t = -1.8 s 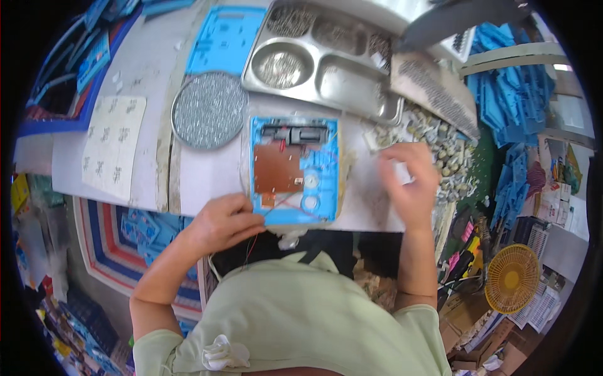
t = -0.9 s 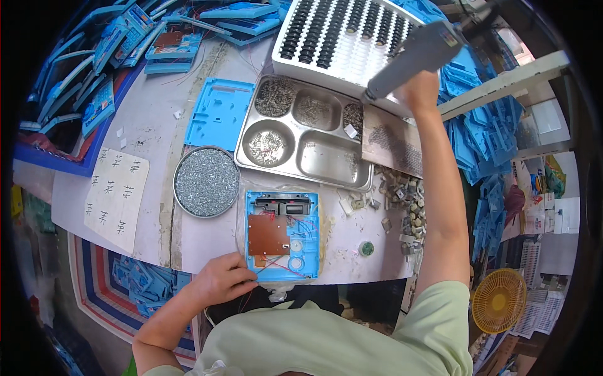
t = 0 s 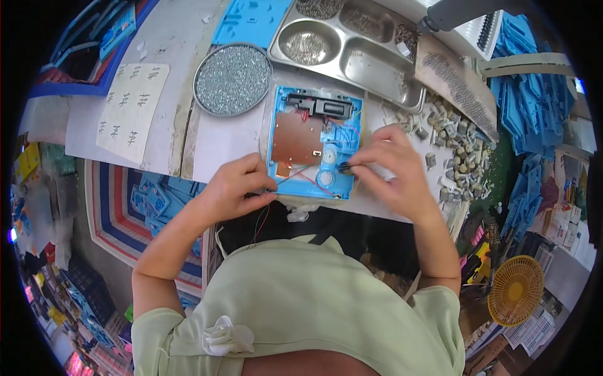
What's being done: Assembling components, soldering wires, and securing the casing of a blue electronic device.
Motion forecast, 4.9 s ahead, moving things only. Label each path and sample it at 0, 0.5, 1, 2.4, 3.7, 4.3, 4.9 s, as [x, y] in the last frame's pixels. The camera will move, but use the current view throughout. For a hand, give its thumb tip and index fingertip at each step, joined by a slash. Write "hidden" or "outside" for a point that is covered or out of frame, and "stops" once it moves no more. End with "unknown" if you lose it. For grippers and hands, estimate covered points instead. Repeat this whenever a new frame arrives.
small round black speaker: [345, 168] [322, 177] stops
white plastic part: hidden hidden hidden [362, 200] [348, 158] [330, 155] [335, 155]
left hand: [270, 198]/[271, 188] [269, 198]/[270, 187] [265, 196]/[269, 183] [340, 203]/[347, 202] [311, 138]/[312, 134] [314, 141]/[314, 138] [399, 169]/[389, 160]
right hand: [357, 171]/[356, 162] [328, 186]/[330, 173] [394, 141]/[398, 136] [365, 209]/[364, 188] [354, 171]/[355, 154] [334, 166]/[333, 150] [407, 169]/[418, 161]

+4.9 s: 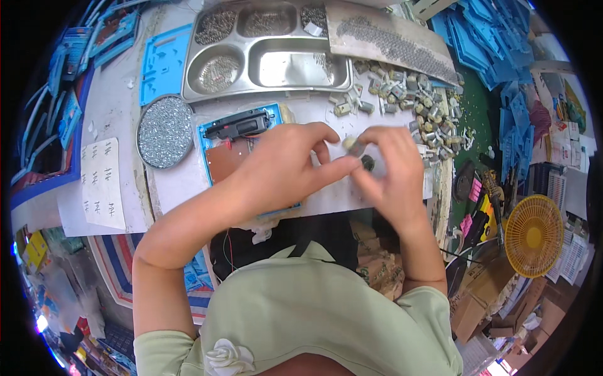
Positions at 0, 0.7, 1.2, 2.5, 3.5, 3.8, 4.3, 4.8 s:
small metal motor: [355, 148] [392, 167] [393, 164] [304, 190] [299, 198] [342, 141] [320, 119] [335, 135]
left hand: [342, 162]/[329, 155] [377, 53]/[374, 46] [391, 48]/[386, 43] [293, 208]/[287, 185] [282, 206]/[278, 197] [259, 152]/[263, 128] [249, 172]/[252, 160] [255, 175]/[257, 162]
right hand: [357, 156]/[365, 143] [392, 185]/[391, 145] [391, 178]/[393, 152] [306, 207]/[300, 172] [312, 207]/[301, 197] [343, 151]/[348, 134] [320, 132]/[322, 111] [337, 146]/[336, 128]

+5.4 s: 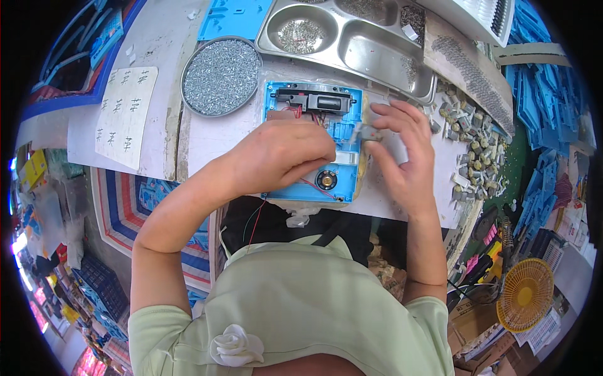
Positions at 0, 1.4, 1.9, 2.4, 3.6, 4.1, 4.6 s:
small metal motor: [367, 133] hidden hidden hidden [354, 133] stops
soldering iron: hidden hidden hidden hidden hidden [499, 272] [396, 191]
left hand: [319, 164]/[326, 155] [290, 146]/[295, 134] [294, 149]/[300, 139] [330, 145]/[344, 127] [336, 133]/[342, 128] stops
right hand: [372, 145]/[377, 126] [331, 130]/[331, 119] [323, 132]/[324, 122] [345, 130]/[349, 128] [507, 252]/[497, 254] [501, 291]/[501, 285] [391, 200]/[409, 190]

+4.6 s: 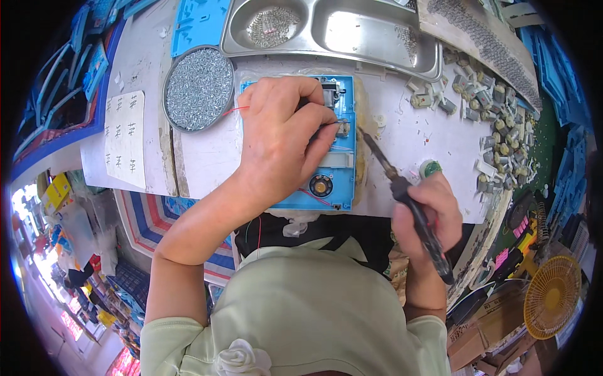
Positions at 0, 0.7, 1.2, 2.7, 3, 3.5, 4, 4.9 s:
soldering iron: [402, 191] [387, 184] [391, 186] [408, 184] [408, 183] [410, 187] [395, 194] [390, 192]
left hand: [325, 129]/[327, 120] [328, 130]/[331, 119] [328, 132]/[330, 121] [325, 132]/[328, 122] [321, 130]/[328, 120] [321, 133]/[330, 132] stops
right hand: [397, 202]/[417, 190] [381, 194]/[399, 181] [384, 197]/[402, 185] [399, 195]/[422, 183] [398, 195]/[420, 182] [402, 199]/[423, 185] [388, 204]/[406, 191] [384, 203]/[401, 189]

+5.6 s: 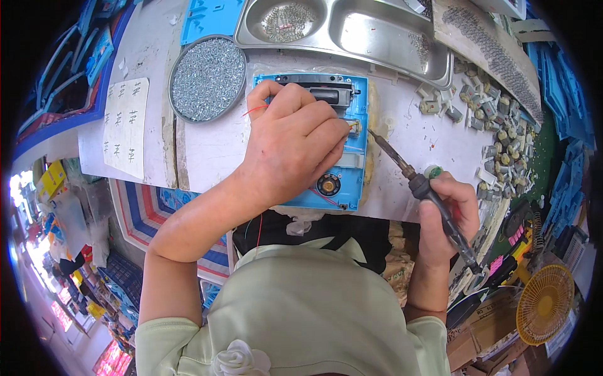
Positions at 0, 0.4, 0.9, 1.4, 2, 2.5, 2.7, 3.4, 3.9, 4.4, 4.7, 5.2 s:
soldering iron: [421, 187] [408, 188] [413, 188] [422, 190] [420, 192] [430, 191] [432, 181] [357, 79] [381, 68] [365, 67] [375, 77] [390, 175]
right hand: [415, 202]/[432, 182] [402, 203]/[419, 184] [406, 205]/[424, 188] [413, 206]/[433, 188] [413, 207]/[433, 191] [421, 207]/[441, 188] [424, 198]/[445, 178] [333, 125]/[354, 69] [352, 110]/[382, 55] [334, 113]/[363, 57] [346, 121]/[368, 75] [377, 188]/[397, 172]

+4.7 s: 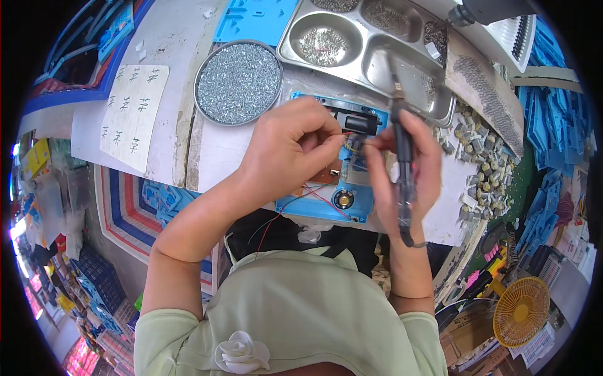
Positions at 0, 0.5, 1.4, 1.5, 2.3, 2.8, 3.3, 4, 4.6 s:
soldering iron: [400, 115] [402, 195] [384, 189] [387, 191] [383, 186] [385, 182] [390, 185] [405, 193] [443, 209]
left hand: [336, 139]/[333, 139] [335, 136]/[329, 135] [336, 134]/[329, 134] [337, 135]/[330, 135] [331, 136]/[329, 135] [336, 136]/[330, 134] [335, 135]/[329, 135] [333, 135]/[328, 135] [351, 173]/[357, 166]
right hand: [367, 146]/[397, 113] [389, 204]/[409, 193] [374, 196]/[383, 186] [377, 199]/[387, 188] [377, 193]/[386, 179] [378, 191]/[387, 176] [382, 195]/[396, 178] [396, 202]/[413, 188] [433, 218]/[453, 205]

